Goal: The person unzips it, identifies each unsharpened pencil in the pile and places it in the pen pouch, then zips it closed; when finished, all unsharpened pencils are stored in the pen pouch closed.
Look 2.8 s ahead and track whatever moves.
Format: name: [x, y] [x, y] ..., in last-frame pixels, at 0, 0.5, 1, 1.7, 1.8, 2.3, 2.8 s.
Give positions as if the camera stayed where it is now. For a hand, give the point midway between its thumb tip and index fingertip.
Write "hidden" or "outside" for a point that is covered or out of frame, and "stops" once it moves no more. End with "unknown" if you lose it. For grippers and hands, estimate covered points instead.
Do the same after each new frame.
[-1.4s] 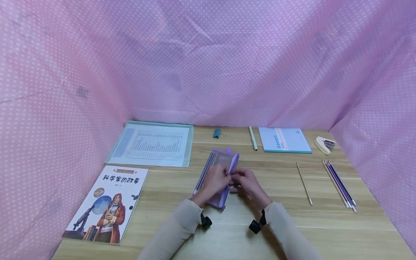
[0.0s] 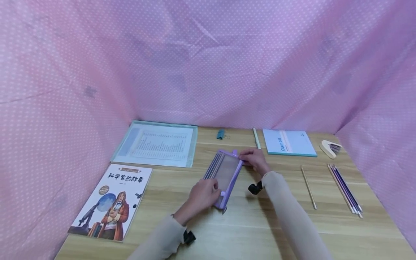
purple mesh pen pouch: [221, 178] [219, 178] [226, 172] [233, 168] [233, 168] [233, 168] hidden
left hand: [219, 194] [216, 206] [209, 189] [211, 181] stops
right hand: [239, 157] [241, 157] [253, 165] [222, 194] [215, 198] [212, 197] unknown

